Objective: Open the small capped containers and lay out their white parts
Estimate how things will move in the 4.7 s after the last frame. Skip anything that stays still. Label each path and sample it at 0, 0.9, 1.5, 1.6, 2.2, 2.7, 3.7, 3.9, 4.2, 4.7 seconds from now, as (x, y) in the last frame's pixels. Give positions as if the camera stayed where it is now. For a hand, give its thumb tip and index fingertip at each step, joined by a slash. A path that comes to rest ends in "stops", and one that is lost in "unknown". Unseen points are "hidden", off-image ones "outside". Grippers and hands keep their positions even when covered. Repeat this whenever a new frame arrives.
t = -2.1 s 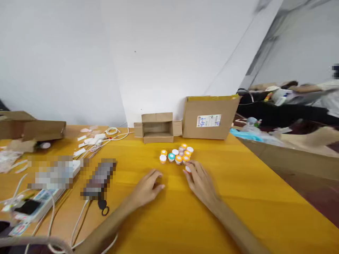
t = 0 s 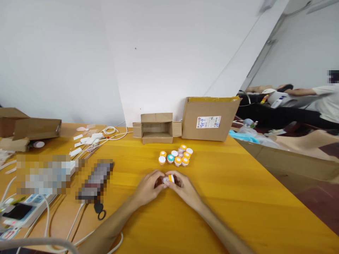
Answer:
orange and white container cap: (171, 179) (172, 182) (172, 181) (172, 182) (172, 182) (171, 182) (176, 179) (172, 182) (171, 185) (172, 186)
left hand: (166, 183)/(167, 182) (169, 186)/(169, 184) (168, 183)/(168, 182) (167, 183)/(167, 182) (167, 186)/(167, 183) (168, 187)/(166, 183) (168, 194)/(171, 179) (168, 191)/(171, 182) (168, 189)/(168, 183) (168, 180)/(166, 184)
right hand: (165, 181)/(164, 177) (168, 183)/(164, 180) (168, 184)/(166, 178) (167, 184)/(166, 179) (167, 185)/(165, 180) (167, 186)/(166, 179) (172, 182)/(169, 173) (168, 186)/(167, 180) (166, 188)/(167, 184) (168, 189)/(167, 185)

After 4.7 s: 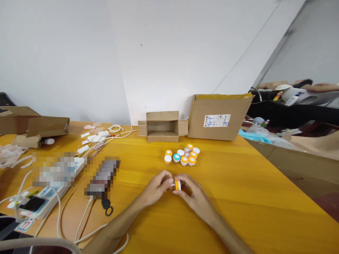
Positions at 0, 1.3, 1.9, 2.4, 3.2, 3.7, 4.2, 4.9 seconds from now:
small clear plastic cup: (173, 185) (173, 184) (173, 184) (168, 178) (152, 164) (147, 161) (144, 160) (144, 156)
left hand: (174, 179)/(172, 183) (174, 182)/(173, 186) (175, 183)/(174, 185) (173, 180)/(170, 179) (154, 168)/(151, 163) (148, 163)/(149, 157) (143, 164)/(148, 158) (145, 164)/(149, 163)

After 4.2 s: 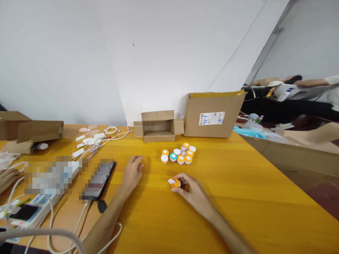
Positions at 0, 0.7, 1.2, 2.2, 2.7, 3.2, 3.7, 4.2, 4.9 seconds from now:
white plastic lens holder insert: (171, 181) (171, 181) (170, 180) (168, 184) (167, 185) (168, 186) (156, 173) (145, 167) (145, 165)
left hand: (139, 165)/(144, 158) (142, 165)/(145, 164) (151, 168)/(153, 164) (170, 185)/(170, 188) (169, 186)/(171, 189) (170, 184)/(172, 193) (158, 174)/(160, 174) (145, 169)/(149, 167) (143, 168)/(146, 167)
right hand: (172, 188)/(173, 182) (173, 187)/(172, 181) (172, 187)/(172, 181) (168, 190)/(170, 187) (167, 192)/(170, 189) (168, 190)/(171, 190) (169, 187)/(172, 185) (172, 187)/(172, 182) (173, 187)/(172, 183)

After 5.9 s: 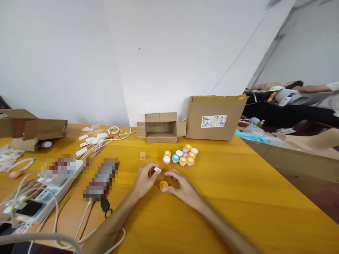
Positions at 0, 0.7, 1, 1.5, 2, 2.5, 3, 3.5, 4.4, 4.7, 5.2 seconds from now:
white plastic lens holder insert: (157, 170) (161, 170) (160, 170) (162, 173) (163, 171) (164, 170) (161, 170) (162, 171) (162, 173) (163, 172) (161, 171)
left hand: (159, 170)/(160, 171) (164, 171)/(165, 170) (163, 171)/(163, 170) (166, 174)/(166, 175) (166, 175)/(167, 177) (159, 170)/(162, 171) (150, 170)/(154, 167) (163, 173)/(164, 173) (164, 177)/(165, 176) (164, 176)/(166, 175) (152, 168)/(155, 168)
right hand: (162, 186)/(162, 178) (163, 167)/(162, 176) (163, 168)/(161, 177) (163, 169)/(165, 180) (165, 168)/(167, 181) (166, 167)/(166, 180) (162, 170)/(161, 174) (162, 171)/(157, 171) (163, 170)/(162, 179) (164, 169)/(166, 181) (163, 170)/(163, 176)

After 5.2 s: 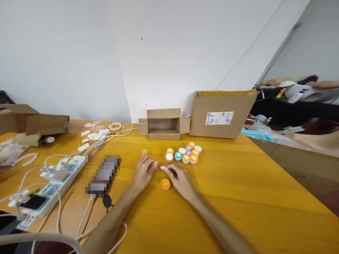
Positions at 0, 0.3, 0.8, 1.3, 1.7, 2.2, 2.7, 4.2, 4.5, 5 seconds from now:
white plastic lens holder insert: (163, 168) (164, 169) (162, 168) (160, 174) (159, 174) (155, 170) (155, 170) (153, 163) (153, 164) (149, 162)
left hand: (154, 165)/(157, 165) (149, 163)/(152, 165) (151, 165)/(156, 163) (150, 166)/(155, 166) (144, 164)/(151, 164) (144, 165)/(151, 162) (152, 166)/(153, 160) (142, 162)/(147, 158) (150, 165)/(155, 164) (146, 164)/(152, 161)
right hand: (165, 168)/(165, 174) (165, 170)/(164, 173) (166, 170)/(161, 172) (165, 172)/(157, 171) (162, 172)/(160, 179) (162, 173)/(155, 175) (164, 169)/(158, 174) stops

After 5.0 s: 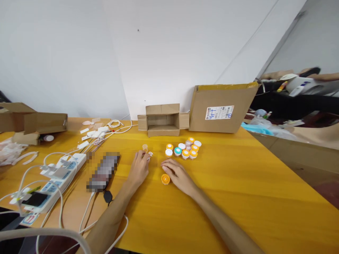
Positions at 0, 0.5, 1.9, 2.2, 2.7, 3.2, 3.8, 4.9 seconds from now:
orange and white container cap: (165, 179) (165, 179) (164, 172) (163, 171) (163, 171) (164, 171) (165, 167) (165, 168)
left hand: (145, 160)/(152, 158) (151, 161)/(155, 155) (166, 175)/(165, 172) (163, 174)/(164, 173) (164, 175)/(165, 174) (165, 174)/(166, 173) (166, 170)/(169, 164) (168, 172)/(169, 165)
right hand: (162, 166)/(158, 170) (163, 166)/(158, 170) (163, 177)/(163, 172) (163, 177)/(163, 173) (163, 175)/(164, 173) (163, 175)/(164, 172) (164, 174)/(165, 165) (169, 167)/(165, 167)

